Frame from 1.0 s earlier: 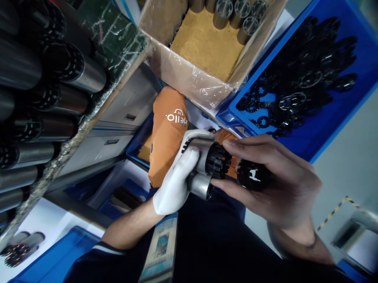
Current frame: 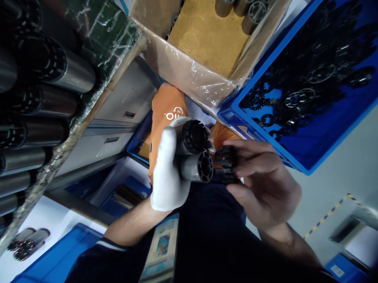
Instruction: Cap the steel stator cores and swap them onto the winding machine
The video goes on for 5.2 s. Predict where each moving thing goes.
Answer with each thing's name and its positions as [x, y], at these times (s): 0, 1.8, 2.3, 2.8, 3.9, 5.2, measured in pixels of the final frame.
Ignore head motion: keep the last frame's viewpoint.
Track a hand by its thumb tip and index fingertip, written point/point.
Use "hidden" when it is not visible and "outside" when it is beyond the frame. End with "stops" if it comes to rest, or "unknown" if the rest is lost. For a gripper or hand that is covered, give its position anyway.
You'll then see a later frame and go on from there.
steel stator core: [189, 138] [174, 226] outside outside hidden hidden
steel stator core: [196, 167] [182, 262] outside hidden hidden hidden
black plastic end cap: [196, 135] [188, 226] outside hidden hidden hidden
black plastic end cap: [225, 164] [195, 263] outside hidden hidden hidden
left hand: [169, 121]/[196, 126] [152, 231]/[175, 195] unknown

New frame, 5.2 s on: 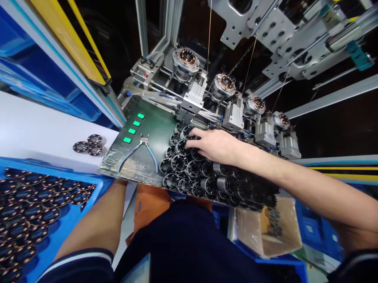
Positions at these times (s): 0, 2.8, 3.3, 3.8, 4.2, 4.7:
blue-handled wire cutters: [142, 149] [142, 149] [142, 149] [142, 149] [138, 150] [172, 235]
right hand: [201, 146]/[185, 146] [193, 157]/[190, 162] [203, 161]/[188, 157] [240, 260]/[228, 229] [213, 280]/[200, 255] [197, 267]/[200, 219]

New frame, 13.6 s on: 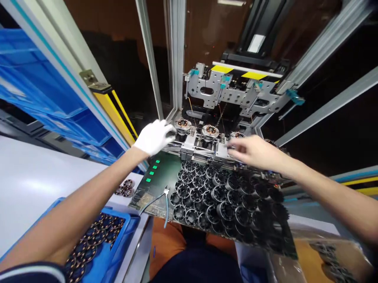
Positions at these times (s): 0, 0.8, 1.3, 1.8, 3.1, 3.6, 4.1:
copper-wound stator: [184, 123] [185, 124] [164, 137] [164, 166] hidden hidden [169, 170]
copper-wound stator: [210, 130] [209, 130] [190, 143] hidden hidden hidden [179, 173]
copper-wound stator: [239, 136] [239, 136] [239, 136] [239, 136] [246, 135] [239, 136] [238, 117]
left hand: [173, 139]/[172, 135] [186, 137]/[183, 126] [166, 147]/[159, 141] [164, 172]/[161, 166] [249, 141]/[245, 138] [241, 148]/[236, 138] [242, 131]/[228, 121]
right hand: [230, 155]/[226, 152] [204, 139]/[207, 136] [190, 152]/[194, 151] unknown

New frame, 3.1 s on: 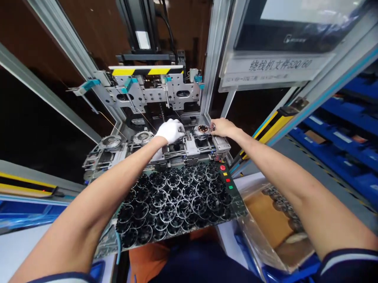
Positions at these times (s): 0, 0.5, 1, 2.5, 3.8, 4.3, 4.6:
copper-wound stator: [180, 129] [177, 132] [156, 117] [104, 192] stops
copper-wound stator: [203, 128] [203, 128] [203, 129] [119, 189] stops
black-capped steel stator core: hidden hidden hidden hidden [109, 149] [113, 155] [102, 170]
black-capped steel stator core: hidden hidden hidden hidden [153, 139] [156, 146] [131, 166]
left hand: [183, 134]/[180, 132] [180, 143]/[175, 135] [161, 130]/[149, 124] [95, 215]/[98, 202] [119, 157]/[107, 141] [119, 156]/[111, 144] [110, 177]/[100, 157]
right hand: [209, 133]/[211, 128] [208, 127]/[210, 124] [198, 140]/[202, 137] [188, 238]/[183, 228] [150, 148]/[153, 134] [151, 152]/[152, 138] [126, 182]/[136, 155]

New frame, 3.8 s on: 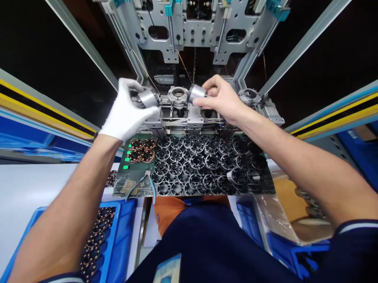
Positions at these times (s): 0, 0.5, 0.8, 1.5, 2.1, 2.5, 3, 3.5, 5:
black-capped steel stator core: [148, 98] [148, 107] [147, 118] [126, 177] [141, 128] [136, 74] [137, 85] [137, 84] [154, 96]
black-capped steel stator core: [197, 94] [197, 104] [188, 118] [196, 160] [185, 121] [180, 81] [178, 87] [177, 86] [190, 96]
left hand: [159, 110]/[145, 88] [157, 109]/[146, 93] [160, 127]/[148, 101] [173, 192]/[152, 145] [165, 146]/[153, 116] [149, 88]/[141, 70] [144, 96]/[141, 83] [146, 96]/[140, 82] [232, 184]/[234, 180]
right hand: [193, 104]/[196, 87] [192, 111]/[193, 94] [184, 134]/[191, 105] [194, 194]/[196, 138] [185, 139]/[188, 107] [180, 90]/[177, 73] [180, 100]/[174, 84] [177, 99]/[174, 86] [255, 186]/[257, 183]

